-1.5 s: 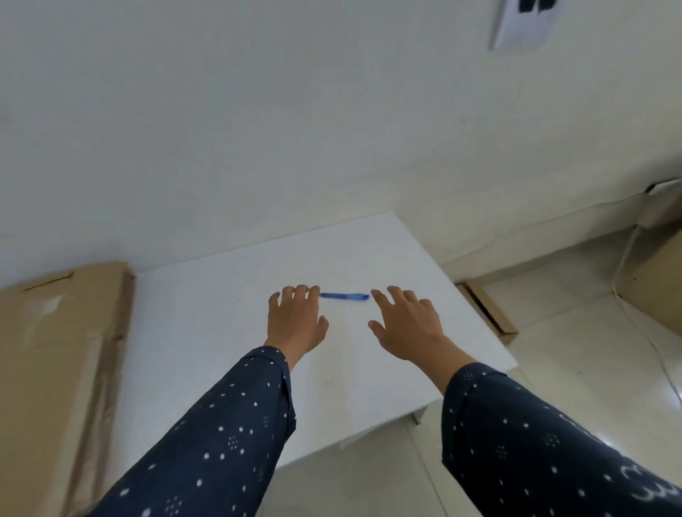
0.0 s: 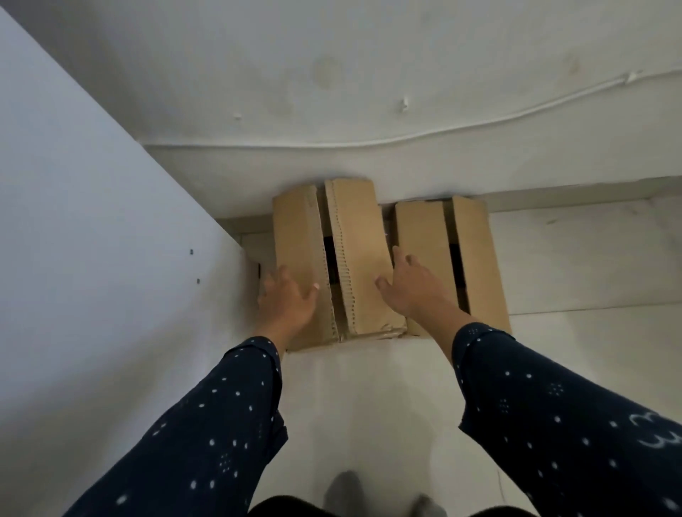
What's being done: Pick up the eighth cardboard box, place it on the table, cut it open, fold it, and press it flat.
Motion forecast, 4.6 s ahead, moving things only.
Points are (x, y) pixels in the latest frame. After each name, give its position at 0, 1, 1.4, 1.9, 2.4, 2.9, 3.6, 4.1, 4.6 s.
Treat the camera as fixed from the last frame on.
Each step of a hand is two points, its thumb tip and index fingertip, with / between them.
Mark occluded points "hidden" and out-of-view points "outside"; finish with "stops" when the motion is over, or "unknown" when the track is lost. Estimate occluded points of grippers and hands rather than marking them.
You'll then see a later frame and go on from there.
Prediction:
cardboard box marked "Pico": (332, 261) (402, 41) hidden hidden hidden hidden hidden hidden hidden
left hand: (318, 284)/(286, 267) (335, 24)/(152, 119) unknown
right hand: (375, 276)/(396, 245) (641, 52)/(656, 122) unknown

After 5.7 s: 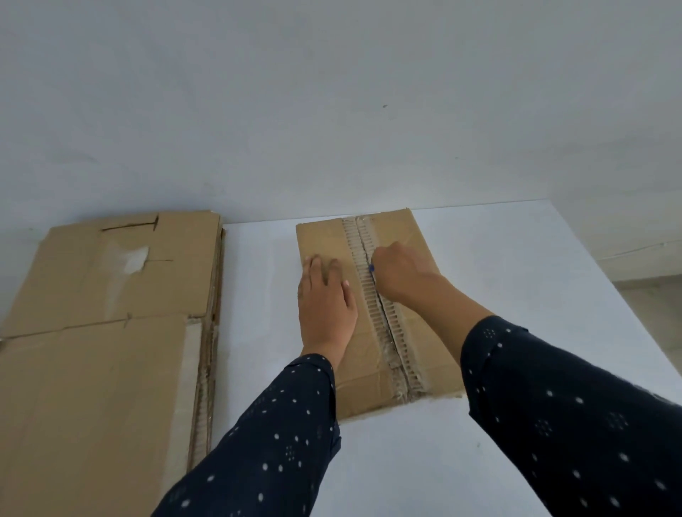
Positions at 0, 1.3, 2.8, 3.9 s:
cardboard box marked "Pico": (375, 311) (384, 312) (379, 316) (365, 326)
blue cutter knife: (373, 271) (445, 406) (455, 314) (452, 273)
left hand: (340, 282)/(333, 263) (358, 319)/(345, 292) (350, 311)/(337, 289) (427, 292)/(404, 267)
right hand: (388, 269)/(385, 274) (463, 431)/(443, 413) (466, 338)/(463, 346) (482, 273)/(462, 272)

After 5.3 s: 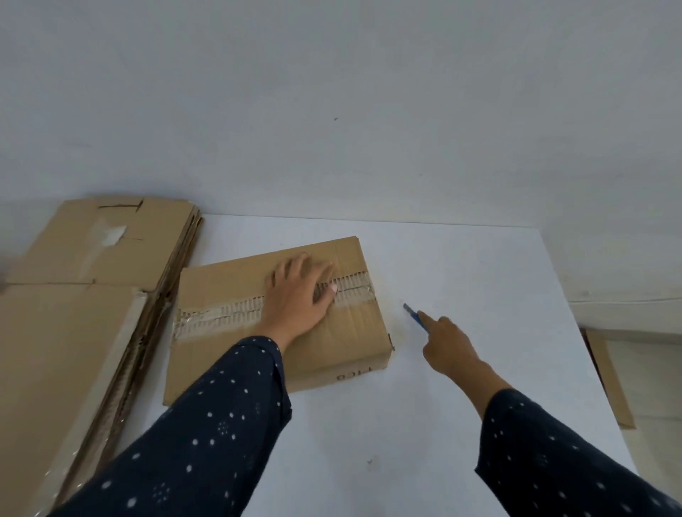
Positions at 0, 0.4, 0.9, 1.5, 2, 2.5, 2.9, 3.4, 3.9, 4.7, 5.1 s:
cardboard box marked "Pico": (277, 320) (283, 316) (296, 335) (310, 344) (324, 343) (305, 340) (338, 350) (351, 318) (346, 338) (354, 341) (372, 331)
blue cutter knife: (417, 318) (418, 342) (418, 342) hidden hidden hidden hidden hidden hidden hidden hidden
left hand: (335, 285)/(329, 262) (328, 291)/(314, 250) (262, 286)/(250, 275) (299, 312)/(268, 282) (270, 280)/(266, 276) (223, 197)/(233, 208) (290, 139)/(333, 203) (295, 272)/(280, 286) (304, 202)/(340, 221) (349, 273)/(345, 307) (416, 244)/(361, 206)
right hand: (434, 343)/(422, 311) (327, 347)/(357, 325) (270, 332)/(324, 287) (358, 299)/(366, 271) (402, 298)/(413, 262) (283, 236)/(313, 193) (348, 254)/(356, 163) (431, 255)/(420, 194) (315, 225)/(382, 190) (362, 273)/(384, 206) (420, 265)/(426, 215)

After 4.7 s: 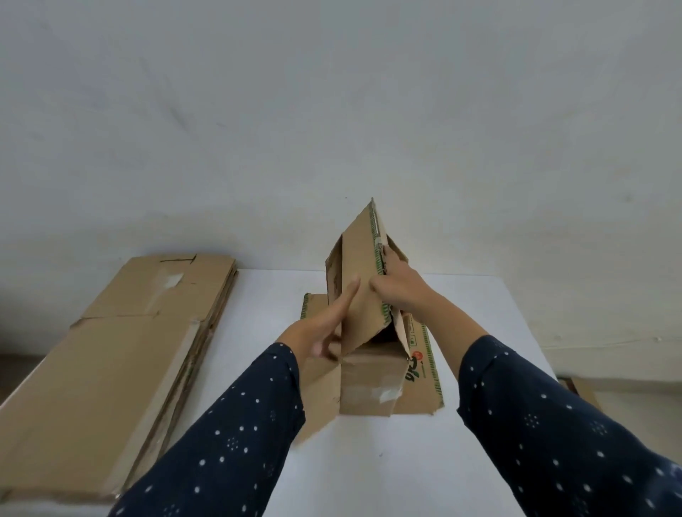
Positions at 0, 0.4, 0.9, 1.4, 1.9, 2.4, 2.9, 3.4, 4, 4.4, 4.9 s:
cardboard box marked "Pico": (368, 330) (379, 324) (378, 328) (376, 330) (356, 319) (356, 332) (359, 353) (363, 400) stops
left hand: (366, 274)/(359, 315) (404, 262)/(367, 248) (398, 264)/(361, 256) (412, 270)/(358, 253) (331, 230)/(343, 271) (369, 213)/(331, 227) (368, 228)/(353, 246) (315, 355)/(307, 347) (362, 360)/(355, 335) (358, 366)/(353, 345) (342, 425)/(336, 395)
right hand: (372, 282)/(383, 245) (407, 274)/(409, 248) (422, 298)/(416, 305) (406, 237)/(407, 241) (368, 250)/(369, 214) (359, 224)/(385, 215) (375, 214)/(399, 246) (373, 352)/(380, 335) (373, 364)/(376, 341) (374, 373)/(378, 348) (377, 440)/(384, 406)

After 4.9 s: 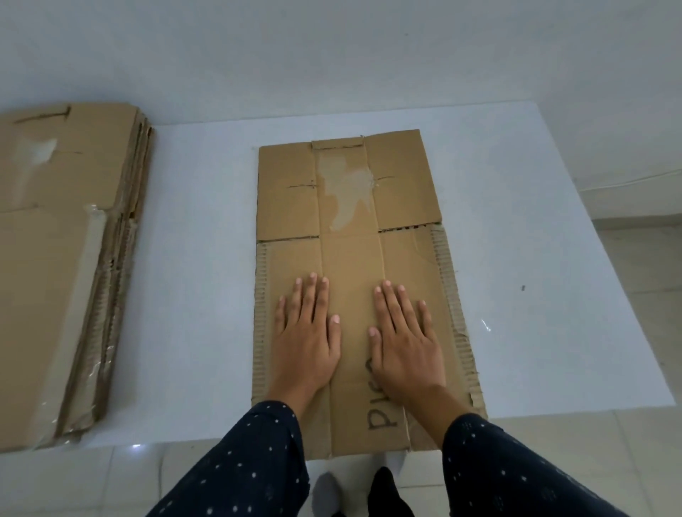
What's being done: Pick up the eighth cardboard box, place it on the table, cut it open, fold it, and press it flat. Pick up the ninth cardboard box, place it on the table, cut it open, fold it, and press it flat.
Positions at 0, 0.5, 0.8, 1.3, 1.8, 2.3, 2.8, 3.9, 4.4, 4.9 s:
cardboard box marked "Pico": (355, 288) (357, 290) (356, 299) (299, 287) outside outside outside hidden hidden hidden
left hand: (331, 317)/(320, 282) (336, 313)/(278, 276) (295, 300)/(238, 278) (214, 255)/(224, 264) outside outside outside (670, 208)/(666, 155) outside (617, 260)/(603, 243)
right hand: (376, 329)/(383, 290) (395, 308)/(412, 271) (438, 294)/(456, 279) (396, 251)/(406, 250) (81, 202)/(96, 194) (66, 245)/(90, 239) (85, 261)/(105, 215) outside outside (651, 259)/(649, 243)

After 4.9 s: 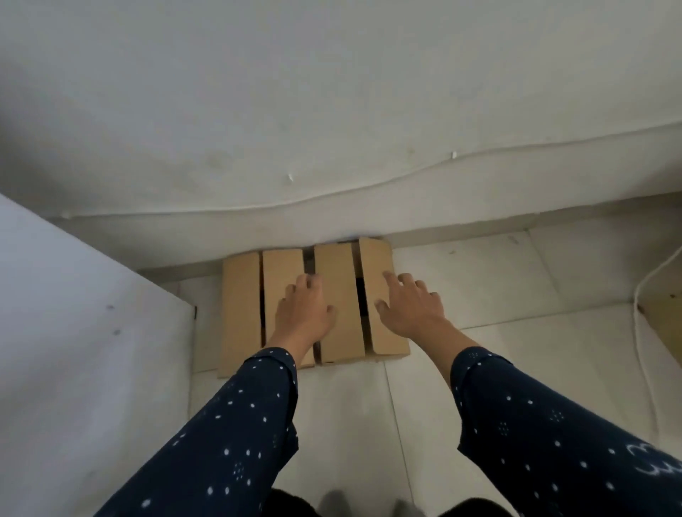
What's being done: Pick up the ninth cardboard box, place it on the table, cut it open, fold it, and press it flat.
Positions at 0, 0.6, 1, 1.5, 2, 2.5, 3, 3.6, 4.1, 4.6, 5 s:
plain taped cardboard box: (360, 300) (355, 296) (368, 287) (336, 200) outside hidden outside outside outside outside outside
left hand: (329, 304)/(318, 275) (352, 318)/(311, 315) (370, 313)/(323, 309) (281, 146)/(143, 179) unknown
right hand: (377, 298)/(387, 270) (374, 314)/(401, 308) (391, 300)/(425, 289) (412, 104)/(507, 137) unknown

